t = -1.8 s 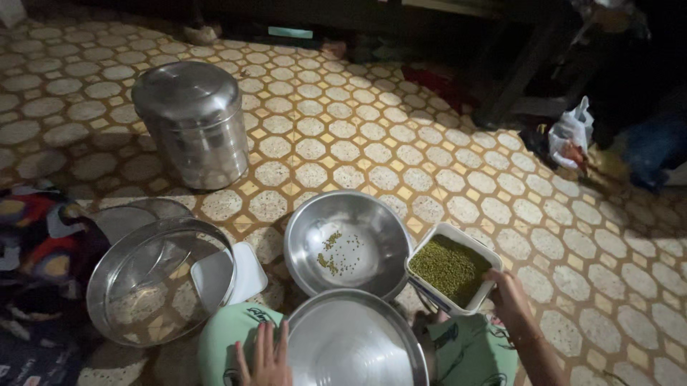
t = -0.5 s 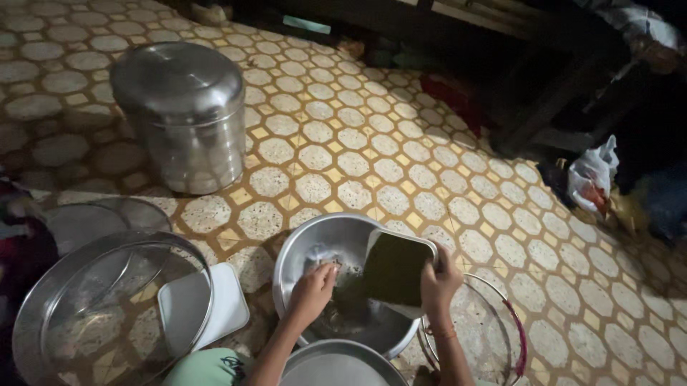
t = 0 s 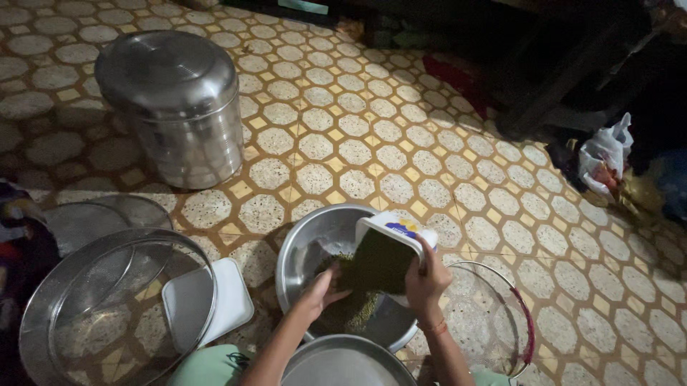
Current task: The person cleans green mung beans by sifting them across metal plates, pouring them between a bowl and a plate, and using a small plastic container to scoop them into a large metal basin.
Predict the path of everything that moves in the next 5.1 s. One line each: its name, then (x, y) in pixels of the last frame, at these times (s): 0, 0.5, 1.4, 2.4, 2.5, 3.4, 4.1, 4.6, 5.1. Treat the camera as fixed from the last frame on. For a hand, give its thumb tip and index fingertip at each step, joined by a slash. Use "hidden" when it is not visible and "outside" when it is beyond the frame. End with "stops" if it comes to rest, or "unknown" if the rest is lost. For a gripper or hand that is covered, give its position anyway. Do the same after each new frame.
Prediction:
white plastic container: (394, 251) (373, 254) (373, 259) (340, 278) (335, 261) (250, 203) (282, 238) stops
large steel basin: (348, 279) (348, 279) (348, 279) (348, 279) (348, 279) (353, 272) (399, 284) stops
green mung beans: (375, 272) (353, 306) outside outside outside outside outside (437, 363) (470, 322)
left hand: (333, 267)/(342, 268) (333, 268)/(342, 267) (336, 269)/(346, 262) (326, 256)/(322, 250) (318, 250)/(313, 245) (231, 241)/(224, 239) (247, 246)/(236, 245) (377, 245)/(379, 247) (374, 255)/(390, 247)
right hand: (418, 256)/(420, 236) (396, 270)/(390, 249) (376, 292)/(365, 273) (337, 314)/(333, 312) (356, 294)/(357, 287) (414, 270)/(428, 255) (427, 269)/(435, 261) (417, 266)/(413, 266) (422, 267)/(403, 256)

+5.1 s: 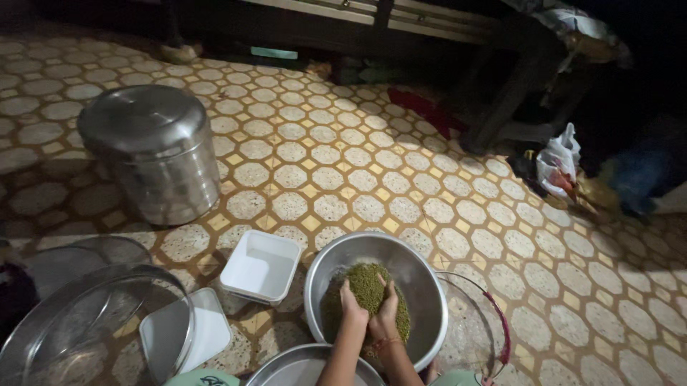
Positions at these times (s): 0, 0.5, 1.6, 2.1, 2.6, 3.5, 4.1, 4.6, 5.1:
left hand: (346, 273)/(361, 264) (344, 274)/(357, 266) (338, 274)/(350, 269) (325, 282)/(347, 260) (327, 277)/(347, 255) (361, 279)/(366, 281) (340, 272)/(349, 261) (340, 282)/(336, 283) (365, 298)/(361, 299)
right hand: (392, 280)/(375, 272) (391, 285)/(377, 274) (394, 287)/(382, 276) (394, 281)/(378, 265) (396, 277)/(378, 260) (376, 264)/(386, 254) (365, 281)/(376, 269) (386, 285)/(388, 284) (385, 297)/(388, 298)

